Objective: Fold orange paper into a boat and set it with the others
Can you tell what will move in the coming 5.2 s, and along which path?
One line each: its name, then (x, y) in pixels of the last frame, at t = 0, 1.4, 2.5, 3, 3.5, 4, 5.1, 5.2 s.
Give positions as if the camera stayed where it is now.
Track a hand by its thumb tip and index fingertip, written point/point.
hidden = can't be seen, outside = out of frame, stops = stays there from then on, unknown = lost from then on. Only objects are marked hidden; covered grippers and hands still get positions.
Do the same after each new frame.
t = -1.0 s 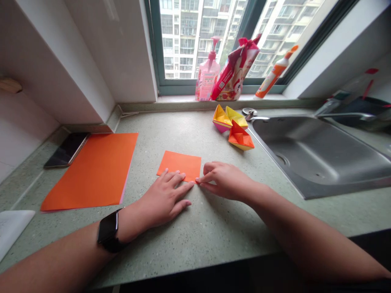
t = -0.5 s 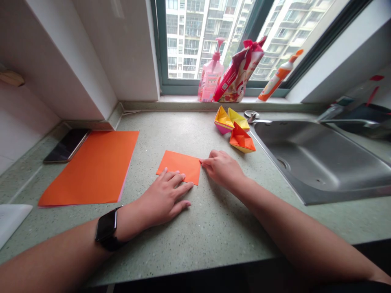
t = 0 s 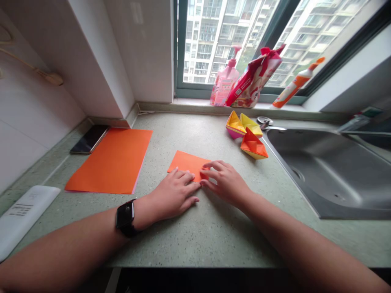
folded orange paper: (190, 167) (190, 167) (204, 163) (205, 169) (200, 168) (190, 169) stops
left hand: (198, 199)/(199, 187) (178, 179)/(175, 182) (184, 185)/(191, 178) (188, 190)/(193, 181) (191, 203)/(197, 188) (190, 188)/(192, 172) (198, 206)/(208, 200) (196, 204)/(204, 191)
right hand: (203, 178)/(199, 174) (213, 165)/(208, 163) (198, 193)/(188, 185) (204, 176)/(196, 163) (206, 172)/(199, 164) (195, 194)/(190, 174) (211, 171)/(201, 170) (210, 172)/(202, 168)

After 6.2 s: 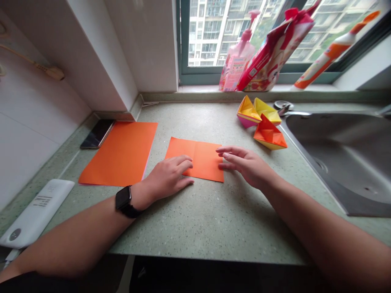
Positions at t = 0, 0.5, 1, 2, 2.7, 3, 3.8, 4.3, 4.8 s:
left hand: (191, 179)/(192, 171) (198, 182)/(194, 177) (194, 175)/(193, 176) (194, 190)/(197, 191) (194, 187)/(197, 190) (192, 183)/(199, 185) (196, 186)/(201, 188) (195, 185)/(198, 189) (188, 179)/(199, 184)
right hand: (221, 154)/(215, 154) (230, 148)/(226, 147) (227, 161)/(220, 148) (218, 173)/(209, 165) (214, 169)/(210, 166) (214, 168)/(212, 170) (212, 167)/(211, 170) stops

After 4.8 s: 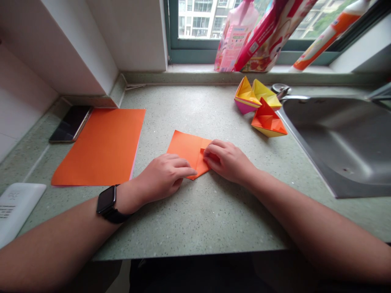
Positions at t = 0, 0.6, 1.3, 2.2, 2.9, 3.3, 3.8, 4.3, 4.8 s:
left hand: (183, 173)/(194, 177) (189, 177)/(196, 181) (182, 175)/(195, 179) (187, 179)/(198, 181) (179, 170)/(198, 170) (182, 174)/(197, 182) (181, 175)/(197, 178) (192, 183)/(200, 181) (195, 187)/(200, 177)

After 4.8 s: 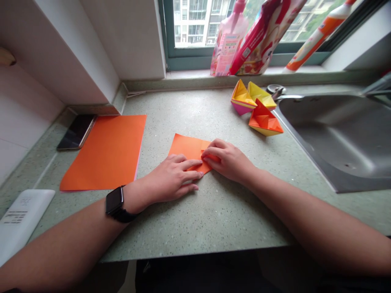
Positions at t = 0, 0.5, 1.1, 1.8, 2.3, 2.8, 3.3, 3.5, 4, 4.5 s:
left hand: (197, 188)/(202, 178) (197, 187)/(202, 178) (196, 189)/(204, 178) (198, 187)/(203, 177) (199, 187)/(201, 178) (199, 188)/(202, 177) (211, 183)/(213, 166) (216, 180)/(215, 165) (192, 191)/(196, 182) (194, 191)/(196, 183)
right hand: (205, 157)/(202, 160) (205, 157)/(201, 159) (204, 157)/(200, 159) (208, 158)/(203, 157) (214, 179)/(207, 174) (238, 159)/(232, 156) (224, 167)/(218, 167) (224, 166)/(220, 169) (225, 163)/(223, 169) (216, 174)/(209, 167)

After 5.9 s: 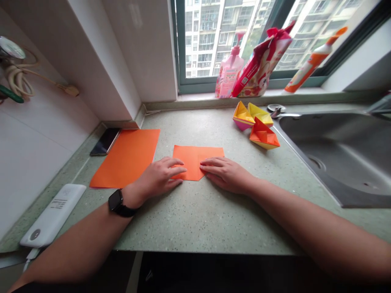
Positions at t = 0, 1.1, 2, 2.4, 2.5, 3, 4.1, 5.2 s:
left hand: (181, 179)/(185, 175) (164, 159)/(166, 152) (169, 170)/(184, 169) (171, 165)/(173, 157) (169, 161)/(170, 155) (170, 163)/(170, 156) (180, 181)/(195, 186) (194, 174)/(197, 180)
right hand: (207, 175)/(198, 172) (209, 181)/(199, 177) (212, 182)/(202, 178) (213, 181)/(203, 179) (213, 181)/(203, 179) (212, 182)/(203, 179) (211, 186)/(201, 183) (213, 189)/(202, 187)

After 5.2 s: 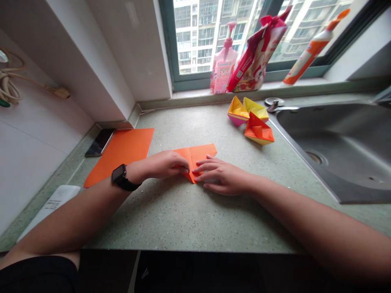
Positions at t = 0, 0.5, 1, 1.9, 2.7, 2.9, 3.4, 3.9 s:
left hand: (186, 172)/(189, 178) (191, 166)/(190, 168) stops

